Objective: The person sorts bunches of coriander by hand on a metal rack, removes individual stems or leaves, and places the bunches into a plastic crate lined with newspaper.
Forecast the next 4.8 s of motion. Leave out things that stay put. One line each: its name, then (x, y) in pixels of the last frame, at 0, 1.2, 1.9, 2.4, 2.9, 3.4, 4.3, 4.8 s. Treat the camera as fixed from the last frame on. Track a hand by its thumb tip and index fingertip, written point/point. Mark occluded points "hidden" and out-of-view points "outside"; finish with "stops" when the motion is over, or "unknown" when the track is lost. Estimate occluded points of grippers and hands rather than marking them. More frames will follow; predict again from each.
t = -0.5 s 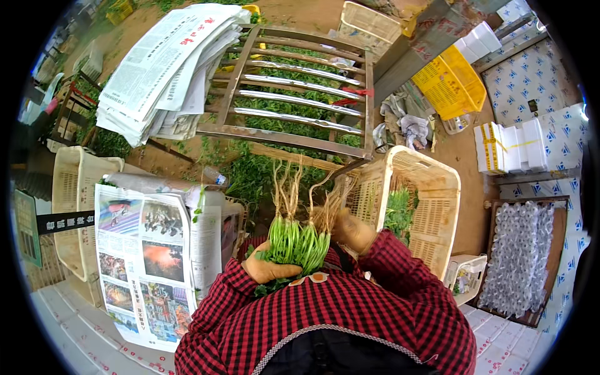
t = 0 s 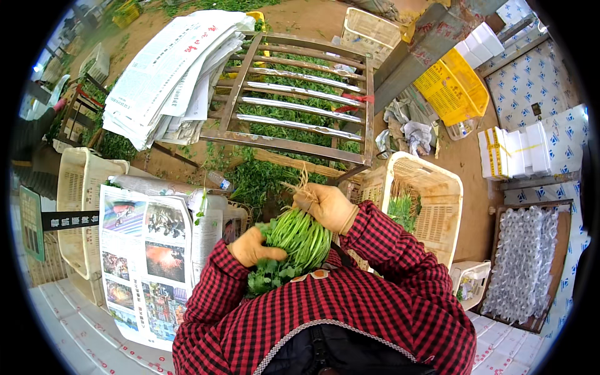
bunch of coriander with roots: (294, 240) (339, 130) (251, 215) (150, 226) (144, 229) (145, 228) (155, 223) (163, 228)
left hand: (286, 253)/(291, 226) (302, 233)/(302, 213) (278, 220)/(274, 195) (141, 222)/(147, 218) (145, 241)/(145, 242) (135, 248)/(130, 240) (127, 244)/(121, 234) (162, 214)/(155, 198)
right hand: (297, 196)/(298, 199) (367, 89)/(364, 91) (198, 184)/(205, 178) (175, 240)/(155, 209) (173, 223)/(149, 213) (174, 221)/(155, 211) (174, 258)/(155, 246) (221, 193)/(223, 194)

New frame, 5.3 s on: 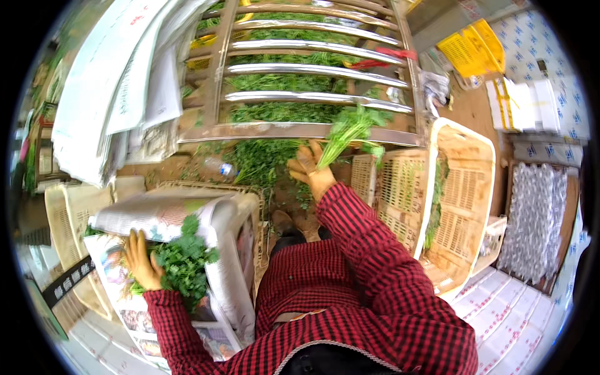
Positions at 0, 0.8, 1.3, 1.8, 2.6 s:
left hand: (149, 251)/(138, 233) (429, 223)/(439, 213) (429, 207)/(438, 201) stops
right hand: (303, 156)/(300, 152) (430, 209)/(423, 209) (422, 186)/(421, 191) (421, 183)/(420, 187) (417, 187)/(420, 185)

